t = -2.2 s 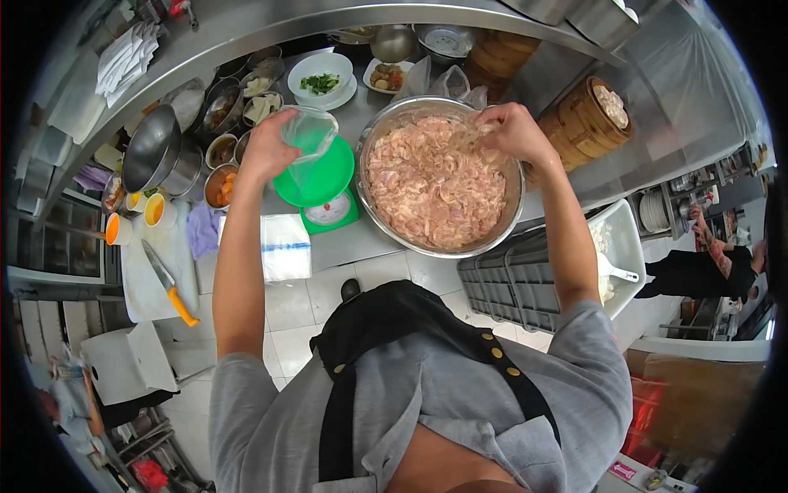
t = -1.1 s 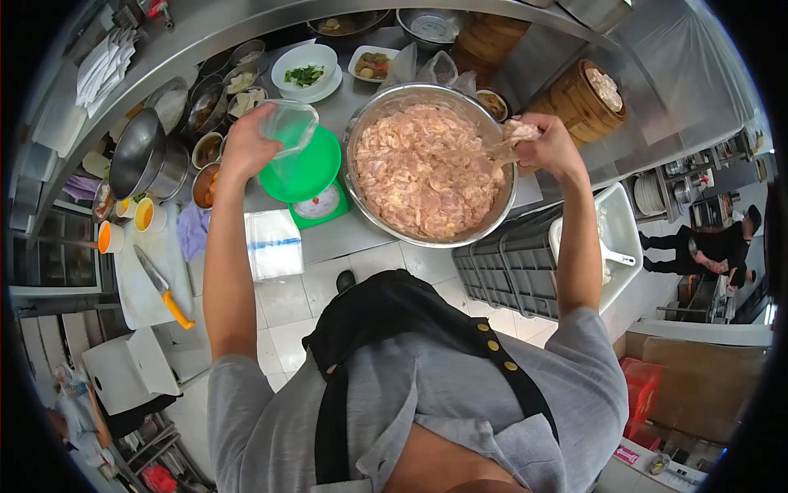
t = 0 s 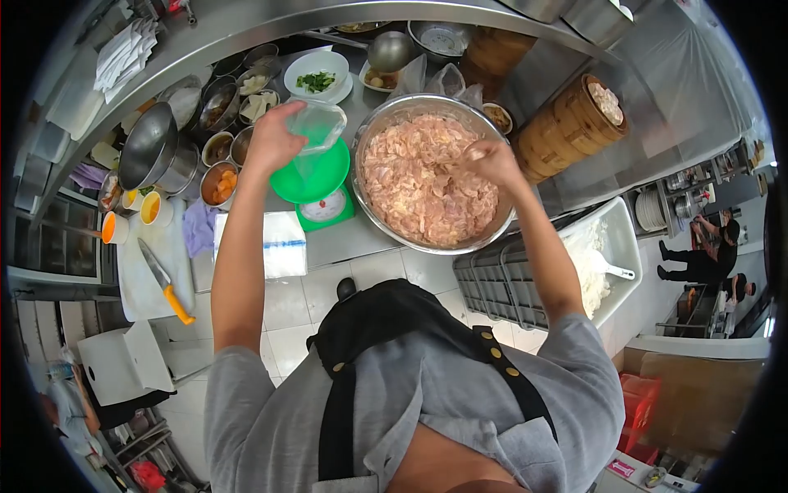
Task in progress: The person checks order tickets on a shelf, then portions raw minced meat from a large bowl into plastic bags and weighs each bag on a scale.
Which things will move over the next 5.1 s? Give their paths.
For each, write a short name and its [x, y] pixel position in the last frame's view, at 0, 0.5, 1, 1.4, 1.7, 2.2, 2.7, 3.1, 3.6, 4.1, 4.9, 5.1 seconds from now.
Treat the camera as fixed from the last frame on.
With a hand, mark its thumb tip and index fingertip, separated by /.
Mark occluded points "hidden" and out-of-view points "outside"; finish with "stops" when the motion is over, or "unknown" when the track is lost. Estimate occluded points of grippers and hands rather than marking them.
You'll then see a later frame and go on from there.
clear plastic bag: [316, 132] [383, 107] [397, 130] [351, 109] [310, 144] [313, 146] [311, 151] [308, 141] [326, 145] [338, 142] [316, 145] [317, 144]
handful of raw meat: [472, 163] [467, 76] [384, 83] [333, 138] [309, 167] [312, 164] hidden hidden hidden hidden hidden hidden
small piece of raw meat: hidden hidden hidden hidden hidden hidden hidden hidden hidden hidden [424, 144] [422, 100]
left hand: [302, 136]/[302, 101] [375, 120]/[373, 70] [403, 111]/[383, 73] [358, 113]/[341, 66] [313, 144]/[311, 95] [291, 135]/[305, 111] [297, 132]/[303, 94] [291, 133]/[295, 99] [304, 136]/[313, 111] [341, 135]/[343, 116] [299, 137]/[306, 109] [305, 135]/[309, 103]
right hand: [468, 161]/[468, 150] [474, 55]/[468, 50] [393, 74]/[377, 58] [403, 66]/[392, 59] [427, 151]/[431, 140] [422, 128]/[425, 126] [301, 107]/[302, 105] [325, 92]/[319, 93] [429, 176]/[426, 172] [420, 166]/[423, 161] [424, 139]/[431, 136] [418, 91]/[420, 95]

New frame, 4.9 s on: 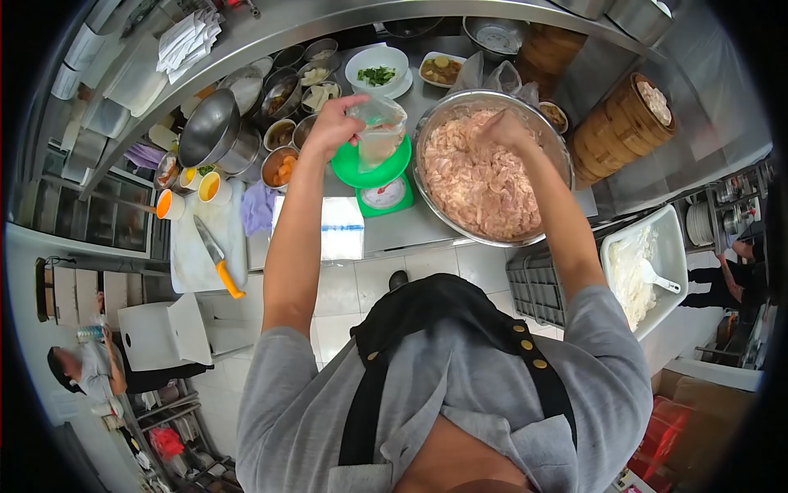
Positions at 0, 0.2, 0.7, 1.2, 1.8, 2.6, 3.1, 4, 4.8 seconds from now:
clear plastic bag: [379, 132] [380, 130] [371, 128] [373, 131] [378, 133] [384, 135] [388, 137] [392, 132] [395, 125]
small piece of raw meat: [483, 138] [480, 93] [406, 89] hidden hidden hidden hidden hidden hidden
left hand: [363, 123]/[369, 98] [369, 121]/[372, 93] [358, 121]/[360, 91] [358, 126]/[361, 95] [367, 131]/[369, 99] [367, 124]/[374, 104] [347, 128]/[349, 98] [306, 155]/[302, 132] [384, 107]/[383, 82]
right hand: [483, 133]/[489, 130] [476, 84]/[478, 88] [411, 80]/[416, 78] [511, 162]/[511, 162] [514, 133]/[508, 129] [494, 144]/[490, 138] [414, 102]/[401, 94] [505, 167]/[503, 161] [519, 171]/[518, 173]

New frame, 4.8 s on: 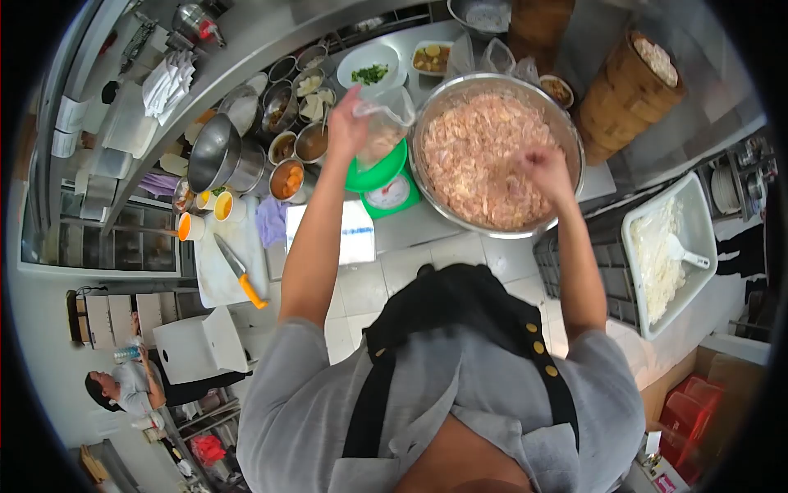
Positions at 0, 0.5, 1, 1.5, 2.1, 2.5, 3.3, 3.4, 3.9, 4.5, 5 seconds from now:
clear plastic bag: [383, 126] [430, 83] stops
white square bowl of soup: [432, 58] [432, 58] [432, 58] [428, 52] [424, 45] [420, 41] [267, 387] [277, 434] outside outside outside
left hand: [369, 109]/[363, 85] [413, 70]/[418, 61] [415, 43]/[416, 44] [427, 46]/[430, 46] [428, 51]/[432, 49] [403, 24]/[407, 27] [276, 421]/[274, 415] [290, 462]/[288, 456] outside outside outside
right hand: [520, 156]/[519, 158] [523, 186]/[522, 185] [515, 195]/[513, 188] [518, 187]/[516, 178] [520, 188]/[522, 169] [527, 182]/[536, 158] [292, 352]/[267, 335] [282, 390]/[262, 377] [363, 358]/[356, 358] [250, 429]/[245, 421] [315, 426]/[314, 423]

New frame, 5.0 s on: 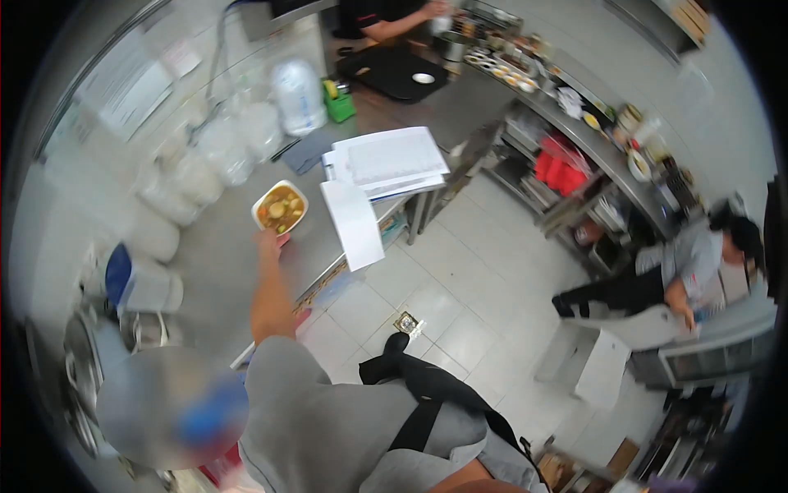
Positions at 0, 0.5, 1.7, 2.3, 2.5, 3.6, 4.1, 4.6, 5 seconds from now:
left hand: [273, 222]/[274, 219] [469, 270]/[469, 252] outside unknown
right hand: [494, 466]/[497, 468] outside outside outside outside outside outside outside outside

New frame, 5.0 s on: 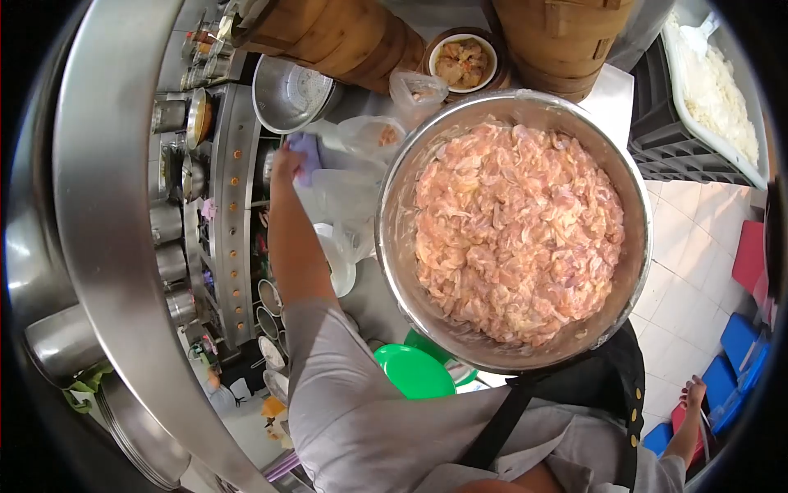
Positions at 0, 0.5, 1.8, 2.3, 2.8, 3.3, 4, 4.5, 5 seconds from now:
purple cloth: [304, 157] [352, 120] [399, 470] [405, 401] [402, 437] stops
left hand: [305, 149]/[298, 138] [353, 127]/[341, 108] [398, 475]/[380, 485] [408, 409]/[402, 404] [449, 419]/[442, 424] [467, 400]/[460, 404] [464, 399]/[458, 405] [443, 418]/[445, 416] [425, 415]/[432, 417]
right hand: [690, 380]/[693, 371] [672, 386]/[675, 377] [692, 254]/[686, 229] [695, 328]/[697, 301] [679, 370]/[683, 344] [651, 370]/[639, 351] [576, 431]/[556, 423] [580, 424]/[560, 416] [551, 432]/[528, 426]

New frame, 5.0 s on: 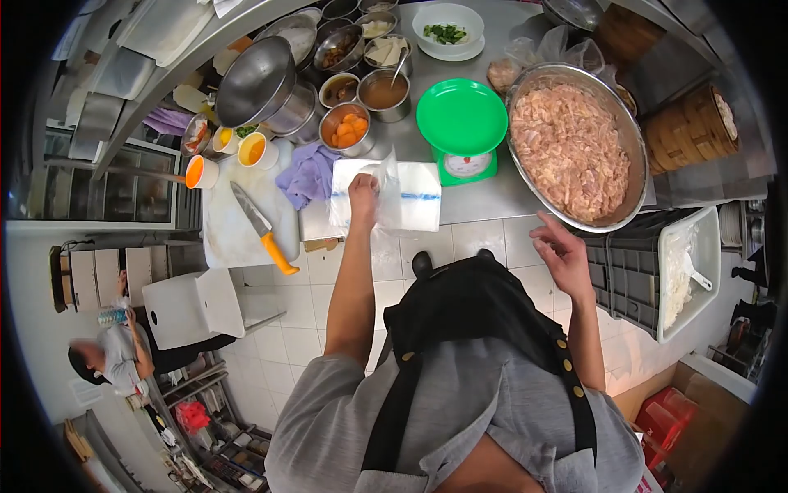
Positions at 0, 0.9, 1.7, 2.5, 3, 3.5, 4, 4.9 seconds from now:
clear plastic bag: [384, 195] [391, 193] [277, 160] [560, 128] [597, 155] [592, 103] [491, 88] [470, 100]
left hand: [372, 171]/[374, 179] [387, 175]/[387, 175] [244, 185]/[242, 178] [564, 147]/[567, 139] [577, 113]/[591, 118] [564, 79]/[580, 68] [473, 84]/[466, 69] [447, 95]/[461, 74]
right hand: [539, 241]/[541, 210] [431, 208]/[421, 168] [390, 207]/[384, 167] [578, 154]/[592, 130] [627, 160]/[633, 125] [617, 95]/[621, 74] [586, 196]/[587, 158] [570, 164]/[565, 135]

